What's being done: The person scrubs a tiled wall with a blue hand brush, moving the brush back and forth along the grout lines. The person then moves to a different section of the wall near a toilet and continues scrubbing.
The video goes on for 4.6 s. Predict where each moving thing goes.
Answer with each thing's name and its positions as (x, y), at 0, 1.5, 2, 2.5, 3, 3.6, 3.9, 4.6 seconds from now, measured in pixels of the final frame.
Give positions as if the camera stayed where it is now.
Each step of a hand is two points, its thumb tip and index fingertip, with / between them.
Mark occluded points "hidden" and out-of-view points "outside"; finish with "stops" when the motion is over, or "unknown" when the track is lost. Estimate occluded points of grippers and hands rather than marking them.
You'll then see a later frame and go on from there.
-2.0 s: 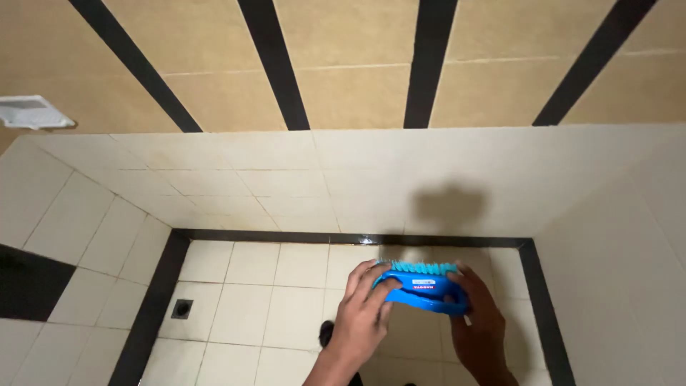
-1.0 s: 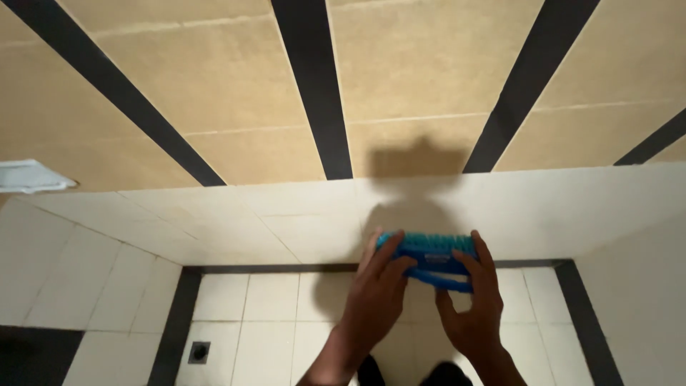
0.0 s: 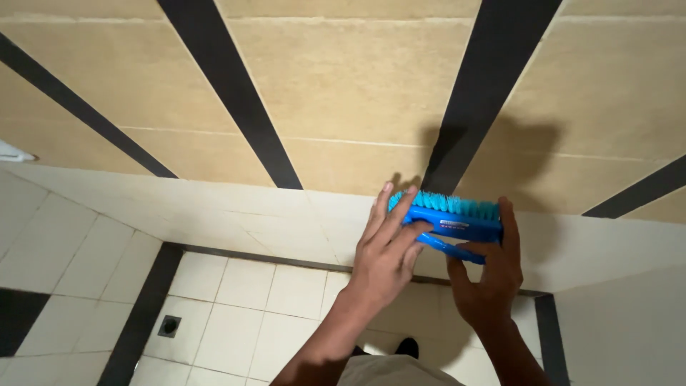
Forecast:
blue scrub brush: (448, 223) (349, 153) (340, 151) (357, 152) (397, 158) (424, 162) (419, 165) (383, 159)
left hand: (419, 243)/(427, 228) (328, 167)/(341, 155) (336, 184)/(333, 145) (355, 180)/(347, 141) (391, 185)/(389, 143) (421, 192)/(426, 152) (413, 196)/(418, 157) (379, 188)/(381, 150)
right hand: (456, 254)/(467, 243) (364, 166)/(360, 161) (357, 157)/(358, 151) (353, 170)/(374, 148) (398, 183)/(410, 164) (427, 186)/(441, 165) (422, 185)/(436, 166) (381, 180)/(395, 164)

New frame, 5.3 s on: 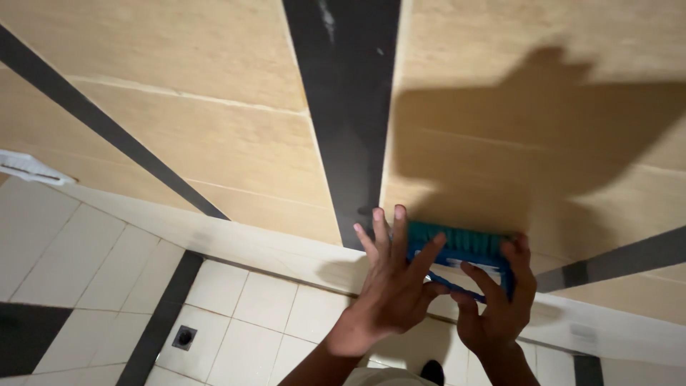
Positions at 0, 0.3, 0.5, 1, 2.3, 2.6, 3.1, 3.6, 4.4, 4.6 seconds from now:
blue scrub brush: (458, 256) (433, 251) (421, 249) (434, 251) (557, 275) (585, 283) (607, 289) (605, 288) (548, 275) (537, 273)
left hand: (445, 289)/(442, 241) (420, 283)/(414, 235) (410, 280)/(403, 231) (421, 281)/(415, 233) (537, 300)/(557, 258) (559, 304)/(588, 266) (593, 314)/(616, 275) (587, 315)/(610, 276) (533, 299)/(546, 263) (522, 299)/(532, 263)
right hand: (458, 288)/(469, 264) (427, 281)/(438, 259) (416, 279)/(426, 258) (429, 285)/(444, 257) (567, 314)/(578, 282) (595, 318)/(605, 288) (618, 323)/(627, 293) (607, 315)/(617, 299) (553, 305)/(556, 292) (542, 306)/(549, 287)

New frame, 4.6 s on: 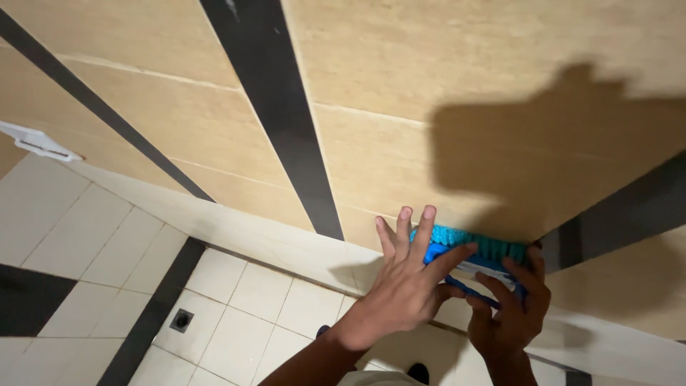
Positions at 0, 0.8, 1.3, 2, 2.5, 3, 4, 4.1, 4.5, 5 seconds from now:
blue scrub brush: (473, 261) (411, 241) (401, 240) (430, 251) (479, 266) (503, 275) (516, 281) (514, 281) (492, 275) (434, 255)
left hand: (458, 285)/(469, 250) (385, 264)/(390, 236) (371, 264)/(381, 238) (414, 281)/(433, 268) (466, 302)/(489, 284) (495, 309)/(517, 293) (503, 310)/(516, 284) (502, 311)/(516, 283) (481, 308)/(487, 282) (420, 289)/(424, 262)
right hand: (472, 290)/(483, 274) (418, 281)/(431, 255) (416, 278)/(428, 247) (446, 289)/(456, 260) (492, 301)/(504, 275) (516, 306)/(524, 284) (527, 313)/(540, 287) (526, 313)/(539, 287) (504, 305)/(516, 283) (443, 286)/(460, 265)

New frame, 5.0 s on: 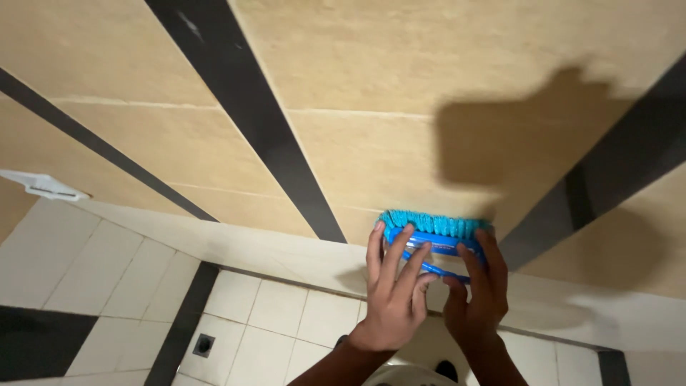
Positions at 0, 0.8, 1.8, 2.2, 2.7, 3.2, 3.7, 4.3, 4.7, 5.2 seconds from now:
blue scrub brush: (435, 239) (362, 229) (321, 224) (339, 227) (376, 233) (422, 240) (464, 248) (463, 248) (436, 242) (403, 236)
left hand: (426, 274)/(426, 247) (357, 262)/(343, 232) (308, 250)/(298, 224) (325, 254)/(316, 226) (364, 261)/(356, 235) (408, 270)/(401, 241) (449, 280)/(446, 248) (445, 281)/(441, 247) (418, 274)/(414, 243) (384, 265)/(377, 236)
right hand: (449, 269)/(463, 246) (384, 259)/(390, 236) (331, 251)/(344, 230) (356, 258)/(363, 234) (393, 263)/(401, 240) (439, 274)/(448, 249) (481, 280)/(492, 256) (477, 281)/(487, 256) (453, 274)/(459, 251) (419, 268)/(422, 246)

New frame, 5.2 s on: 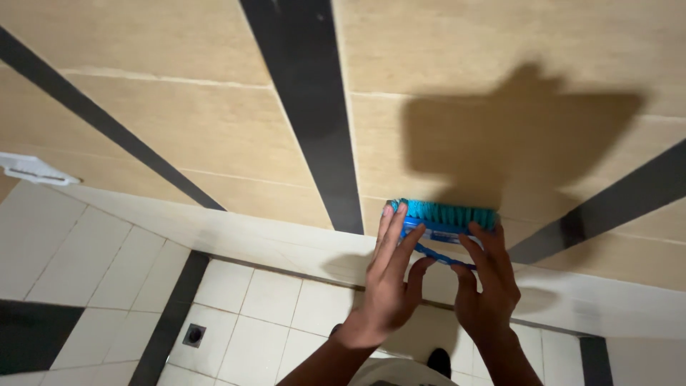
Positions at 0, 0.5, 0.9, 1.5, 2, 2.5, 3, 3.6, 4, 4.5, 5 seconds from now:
blue scrub brush: (445, 227) (404, 222) (386, 219) (392, 220) (420, 223) (455, 230) (493, 238) (489, 244) (479, 246) (490, 240) (495, 229)
left hand: (425, 257)/(421, 227) (384, 251)/(378, 220) (369, 248)/(360, 217) (375, 249)/(369, 220) (398, 253)/(397, 225) (429, 260)/(437, 230) (465, 267)/(475, 240) (474, 271)/(481, 259) (461, 272)/(470, 261) (470, 265)/(480, 257) (471, 257)/(479, 251)
right hand: (457, 260)/(463, 238) (419, 255)/(420, 235) (401, 252)/(398, 233) (408, 257)/(405, 236) (434, 260)/(433, 243) (467, 266)/(467, 249) (505, 273)/(506, 258) (497, 276)/(493, 268) (485, 277)/(482, 270) (497, 272)/(495, 264) (501, 264)/(504, 254)

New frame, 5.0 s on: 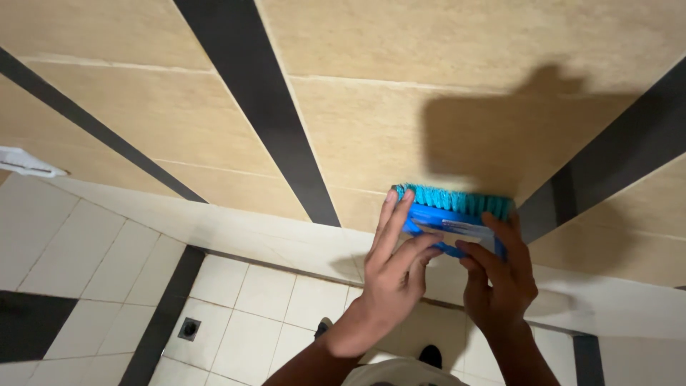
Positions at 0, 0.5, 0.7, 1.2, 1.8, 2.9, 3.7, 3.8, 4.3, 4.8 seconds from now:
blue scrub brush: (454, 218) (457, 218) (462, 219) (471, 221) (424, 213) (335, 200) (365, 204) (374, 204) (426, 214) (466, 224)
left hand: (429, 245)/(435, 238) (436, 249)/(442, 239) (442, 250)/(449, 240) (449, 253)/(456, 241) (405, 244)/(406, 235) (316, 230)/(312, 215) (346, 234)/(343, 223) (356, 236)/(353, 225) (403, 246)/(404, 235) (446, 254)/(450, 243)
right hand: (461, 252)/(464, 243) (465, 253)/(466, 245) (473, 255)/(474, 246) (481, 256)/(482, 247) (437, 246)/(435, 240) (349, 230)/(347, 227) (377, 235)/(373, 229) (388, 237)/(383, 232) (440, 251)/(433, 243) (481, 259)/(475, 252)

